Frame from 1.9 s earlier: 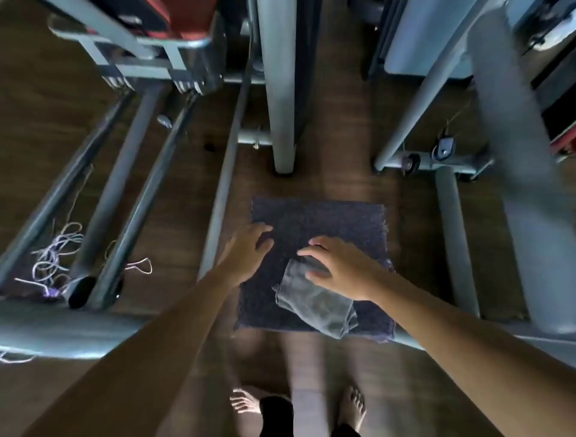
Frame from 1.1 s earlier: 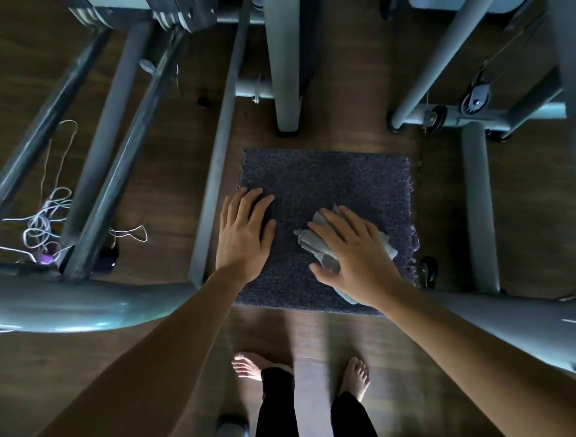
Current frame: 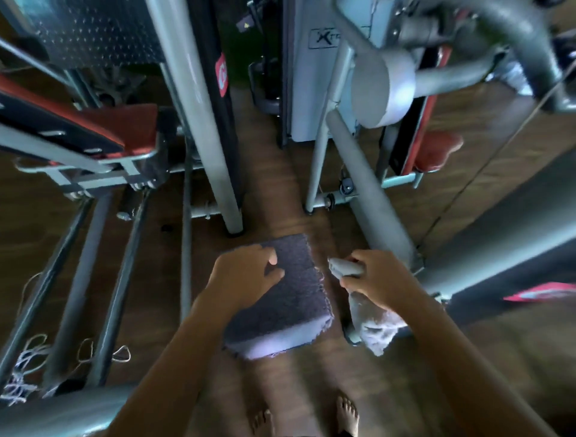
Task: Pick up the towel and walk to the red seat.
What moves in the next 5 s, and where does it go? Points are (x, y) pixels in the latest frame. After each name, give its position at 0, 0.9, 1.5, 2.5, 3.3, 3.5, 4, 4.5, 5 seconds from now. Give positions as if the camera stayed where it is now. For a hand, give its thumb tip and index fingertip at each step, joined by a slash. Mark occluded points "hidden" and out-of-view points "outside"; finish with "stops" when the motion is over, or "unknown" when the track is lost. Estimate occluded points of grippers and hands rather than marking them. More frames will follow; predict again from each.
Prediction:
small gray towel: (367, 311) outside outside outside outside outside outside outside (563, 44)
left hand: (282, 267)/(274, 260) outside outside outside outside outside outside outside (549, 70)/(540, 74)
right hand: (341, 283)/(355, 279) outside outside outside outside outside outside outside (542, 51)/(533, 53)

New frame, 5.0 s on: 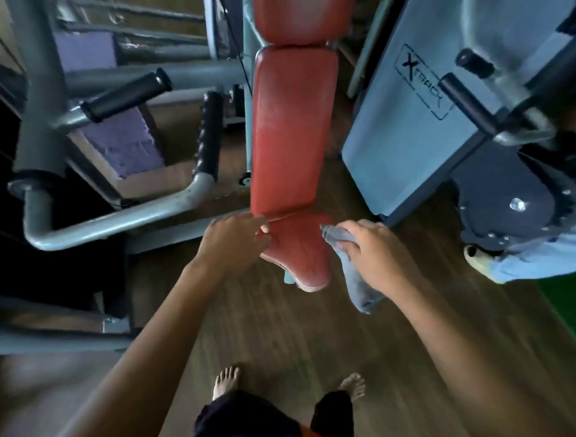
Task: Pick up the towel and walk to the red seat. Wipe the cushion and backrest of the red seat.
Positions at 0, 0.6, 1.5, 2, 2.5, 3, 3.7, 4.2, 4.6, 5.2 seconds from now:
small gray towel: (354, 273) (358, 268) (313, 270) (317, 276) (324, 258) (323, 255) (313, 233) (311, 243) (317, 245) (337, 286)
left hand: (269, 234)/(269, 231) (299, 271)/(298, 264) (285, 267)/(286, 259) (284, 265)/(286, 258) (294, 262)/(289, 258) (295, 261)/(290, 256) (289, 258)/(289, 256) (289, 259)/(289, 255) (291, 259)/(292, 255) (301, 262)/(296, 256)
right hand: (338, 240)/(336, 230) (346, 255)/(341, 248) (303, 269)/(299, 262) (307, 276)/(302, 270) (315, 256)/(314, 251) (315, 258)/(310, 252) (299, 233)/(294, 230) (298, 246)/(294, 243) (305, 247)/(302, 242) (330, 283)/(330, 275)

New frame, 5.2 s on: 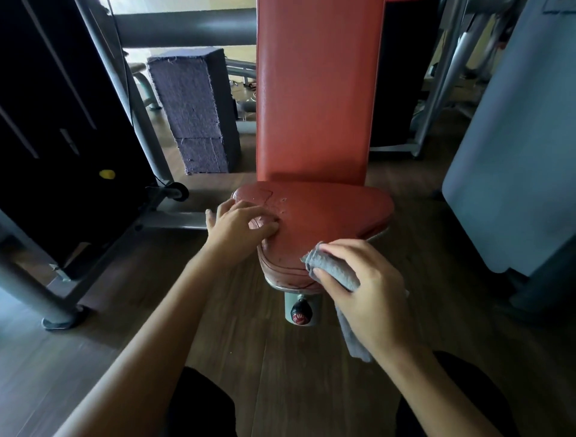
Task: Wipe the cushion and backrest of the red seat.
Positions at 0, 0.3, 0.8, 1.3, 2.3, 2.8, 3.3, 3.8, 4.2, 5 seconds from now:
small gray towel: (340, 287) (313, 309) (301, 309) (284, 304) (338, 312) (352, 298) (348, 300) (357, 285) (355, 287) (357, 281)
left hand: (280, 218)/(280, 213) (284, 226)/(296, 223) (279, 225)/(295, 224) (279, 226)/(295, 224) (285, 225)/(296, 224) (278, 222)/(295, 226) (276, 222)/(296, 227) (291, 208)/(294, 225) (293, 210)/(296, 221) (318, 223)/(322, 224)
right hand: (321, 267)/(326, 247) (303, 288)/(311, 279) (291, 287)/(299, 283) (274, 288)/(275, 283) (331, 287)/(335, 276) (354, 266)/(355, 254) (351, 267)/(353, 254) (353, 253)/(353, 244) (356, 258)/(354, 250) (354, 250)/(356, 242)

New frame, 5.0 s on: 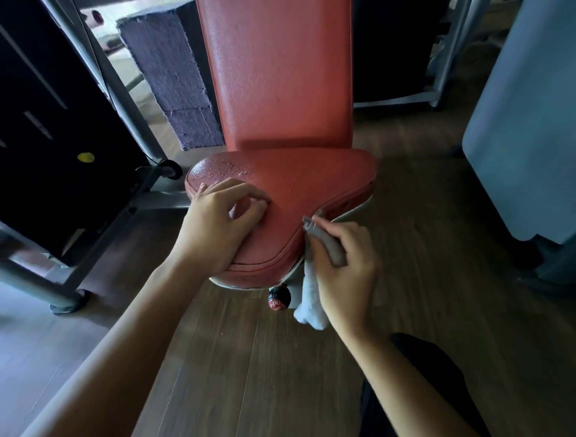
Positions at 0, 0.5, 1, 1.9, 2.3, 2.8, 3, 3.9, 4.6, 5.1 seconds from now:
small gray towel: (315, 270) (353, 235) (345, 240) (329, 196) (317, 194) (309, 191) (309, 191) (393, 222) (381, 221) (371, 231)
left hand: (263, 201)/(271, 201) (259, 198)/(270, 200) (266, 195)/(271, 202) (259, 195)/(268, 197) (259, 204)/(264, 198) (258, 199)/(265, 196) (259, 203)/(266, 197) (321, 186)/(314, 182) stops
right hand: (312, 232)/(314, 222) (352, 201)/(356, 197) (341, 205)/(345, 203) (312, 154)/(311, 146) (281, 177)/(282, 169) (279, 178)/(280, 163) (280, 178)/(282, 166) (379, 194)/(382, 186) (376, 195)/(382, 190) (360, 209)/(365, 205)

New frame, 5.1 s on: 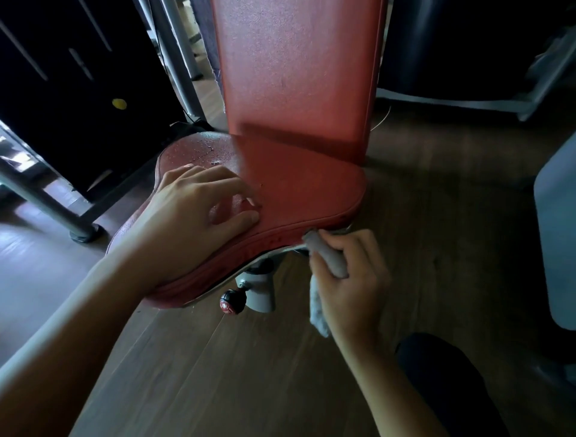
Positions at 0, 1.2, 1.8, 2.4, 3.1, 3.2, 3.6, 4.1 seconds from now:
small gray towel: (323, 275) (354, 254) (349, 258) (366, 228) (358, 246) (357, 238) (357, 239) (360, 231)
right hand: (320, 244)/(327, 242) (349, 217)/(356, 217) (350, 221)/(357, 221) (376, 186)/(374, 188) (369, 201)/(368, 204) (372, 196)/(372, 199) (372, 198)/(371, 201) (366, 189)/(368, 184)

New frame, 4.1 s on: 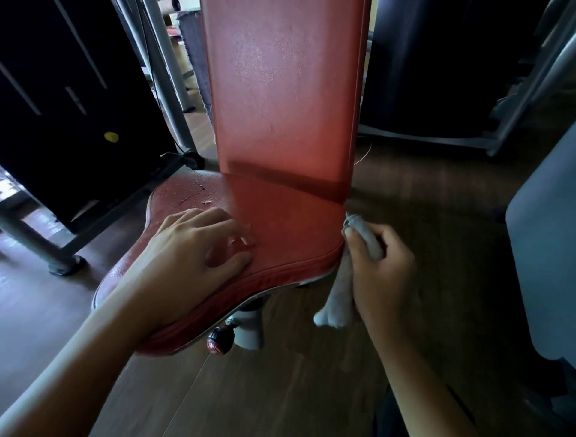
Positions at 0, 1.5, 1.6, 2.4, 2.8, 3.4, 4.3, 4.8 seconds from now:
small gray towel: (346, 270) (316, 194) (315, 191) (297, 188) (288, 188) (269, 187) (253, 179) (234, 178)
left hand: (251, 251)/(257, 239) (212, 230)/(218, 232) (212, 230)/(218, 231) (215, 229)/(214, 229) (216, 226)/(216, 227) (206, 224)/(210, 228) stops
right hand: (350, 230)/(352, 225) (307, 189)/(309, 199) (297, 183)/(309, 199) (287, 183)/(301, 197) (276, 183)/(292, 195) (241, 173)/(256, 180) (216, 164)/(225, 176) (208, 166)/(217, 173)

